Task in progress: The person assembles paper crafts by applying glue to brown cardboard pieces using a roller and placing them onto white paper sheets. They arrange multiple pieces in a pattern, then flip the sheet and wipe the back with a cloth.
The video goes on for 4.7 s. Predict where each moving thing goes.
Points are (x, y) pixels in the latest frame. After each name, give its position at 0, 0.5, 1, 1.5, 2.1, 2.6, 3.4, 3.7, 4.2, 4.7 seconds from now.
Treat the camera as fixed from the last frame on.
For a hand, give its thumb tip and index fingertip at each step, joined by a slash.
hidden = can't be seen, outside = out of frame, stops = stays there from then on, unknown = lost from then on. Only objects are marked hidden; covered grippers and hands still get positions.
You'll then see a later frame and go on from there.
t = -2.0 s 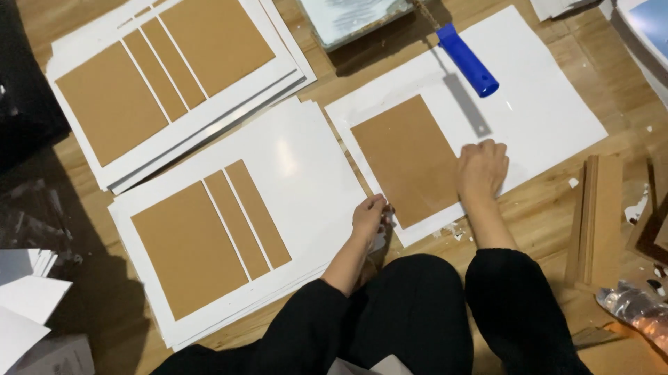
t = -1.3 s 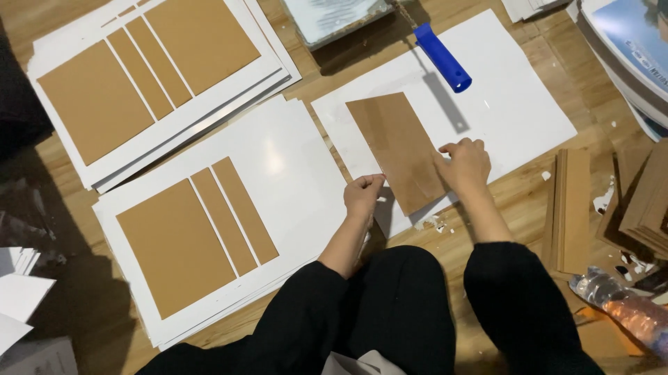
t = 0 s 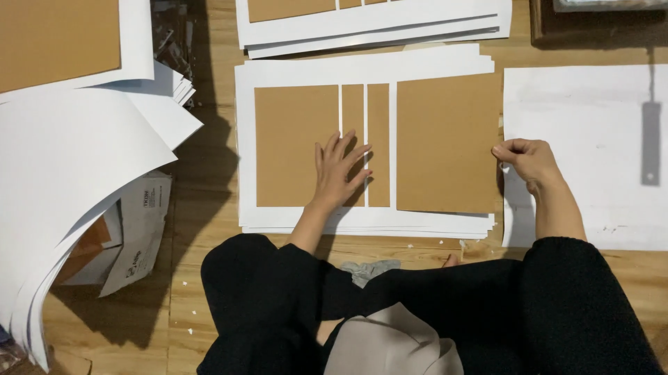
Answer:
left hand: (372, 170)/(369, 148) (398, 174)/(392, 133) (403, 172)/(396, 132) (402, 171)/(396, 132) (402, 172)/(397, 131) (401, 172)/(397, 132) (399, 172)/(396, 133) (400, 172)/(396, 132) (377, 218)/(367, 166) (376, 215)/(370, 178)
right hand: (496, 152)/(497, 152) (489, 149)/(489, 151) (489, 151)/(493, 151) (485, 153)/(492, 150) (484, 152)/(493, 150) (484, 152)/(493, 151) (485, 151)/(492, 151) (483, 151)/(491, 151) (412, 196)/(417, 171) (386, 214)/(390, 187)

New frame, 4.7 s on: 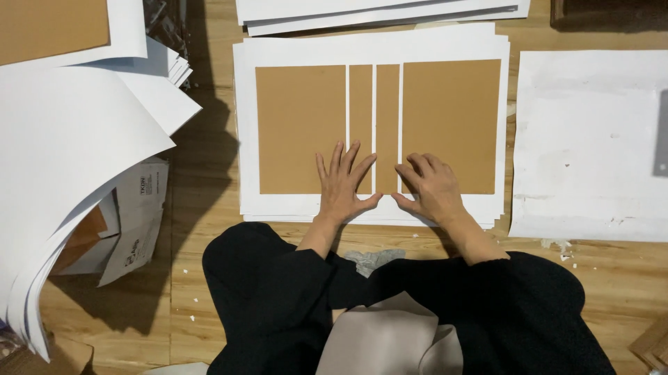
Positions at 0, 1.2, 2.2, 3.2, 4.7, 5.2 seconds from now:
left hand: (381, 196)/(376, 157) (381, 195)/(376, 158) (380, 195)/(376, 159) (380, 194)/(376, 158) (354, 193)/(347, 154) (353, 190)/(348, 153)
right hand: (392, 195)/(397, 167) (392, 193)/(397, 167) (393, 192)/(397, 167) (392, 191)/(397, 166) (362, 191)/(366, 167) (360, 187)/(365, 165)

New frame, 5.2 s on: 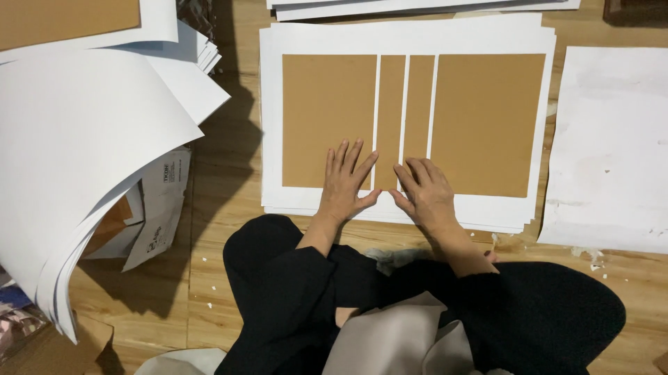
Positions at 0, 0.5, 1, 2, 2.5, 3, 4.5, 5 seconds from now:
left hand: (380, 190)/(378, 152) (382, 191)/(375, 149) (431, 195)/(426, 144) (431, 186)/(430, 149) (430, 186)/(431, 149) (418, 174)/(432, 150) (434, 189)/(429, 147) (434, 191)/(430, 148)
right hand: (389, 188)/(396, 165) (396, 190)/(403, 163) (517, 176)/(540, 155) (520, 169)/(528, 164) (518, 170)/(529, 167) (528, 168)/(532, 162) (456, 83)/(463, 55) (457, 90)/(465, 58)

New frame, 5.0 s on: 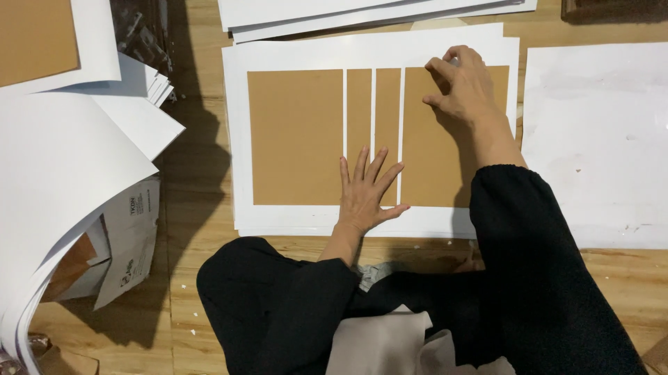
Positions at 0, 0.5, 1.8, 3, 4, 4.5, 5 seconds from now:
large brown cardboard panel: (453, 136) (455, 136) (452, 139) (447, 136) (435, 131) stops
left hand: (410, 206)/(401, 163) (410, 206)/(402, 163) (408, 206)/(402, 166) (405, 209)/(397, 169) (314, 140)/(302, 115) (333, 109)/(316, 80) (340, 193)/(315, 145)
right hand: (425, 101)/(430, 69) (426, 104)/(431, 69) (532, 161)/(535, 147) (494, 186)/(502, 178) (389, 154)/(408, 118) (393, 106)/(405, 77) (452, 138)/(474, 118)

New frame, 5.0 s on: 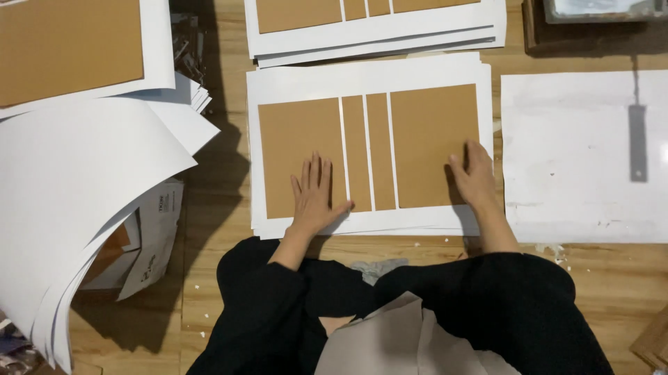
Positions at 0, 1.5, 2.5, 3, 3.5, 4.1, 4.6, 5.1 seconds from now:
blue and white paper sheet with cardboard pieces: (368, 152) (387, 162) (376, 143) stops
grey cloth: (376, 269) (376, 269) (392, 270) (433, 192) (429, 204) (361, 177) (361, 177) (320, 183)
left hand: (351, 203)/(329, 160) (306, 112)/(314, 99) (368, 230)/(364, 213) (412, 348)/(403, 354) (374, 295)/(365, 287) (347, 342)/outside (290, 204)/(288, 188) (291, 211)/(287, 175)
right hand: (450, 158)/(467, 142) (545, 88)/(538, 79) (390, 271)/(392, 266) (442, 196)/(443, 193) (441, 203)/(438, 194) (433, 312)/(466, 342) (372, 180)/(377, 150) (297, 201)/(287, 179)

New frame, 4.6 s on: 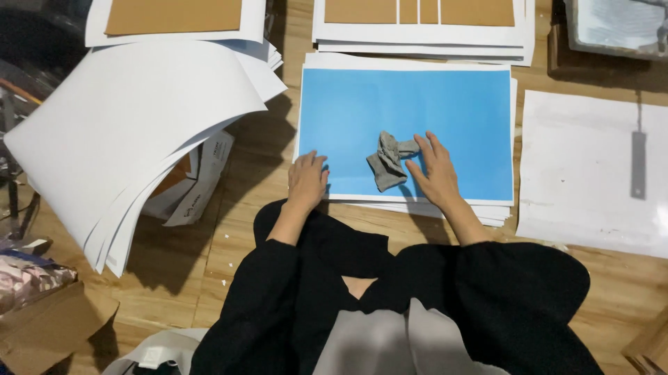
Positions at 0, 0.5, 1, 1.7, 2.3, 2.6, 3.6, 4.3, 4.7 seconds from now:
grey cloth: (390, 159) (354, 163) (456, 161) (470, 126) (526, 104) (379, 91) (359, 91) (326, 180) (455, 164)
left hand: (325, 173)/(325, 160) (320, 186)/(324, 152) (320, 187)/(323, 152) (314, 183)/(321, 153) (316, 181)/(323, 154) (320, 167)/(324, 160) (369, 203)/(375, 178) (374, 209)/(373, 204) (346, 175)/(355, 166)
right hand: (408, 161)/(415, 137) (328, 175)/(325, 154) (409, 164)/(425, 144) (430, 130)/(448, 112) (488, 98)/(509, 81) (347, 116)/(359, 88) (338, 98)/(340, 95) (318, 187)/(314, 191) (450, 164)/(453, 159)

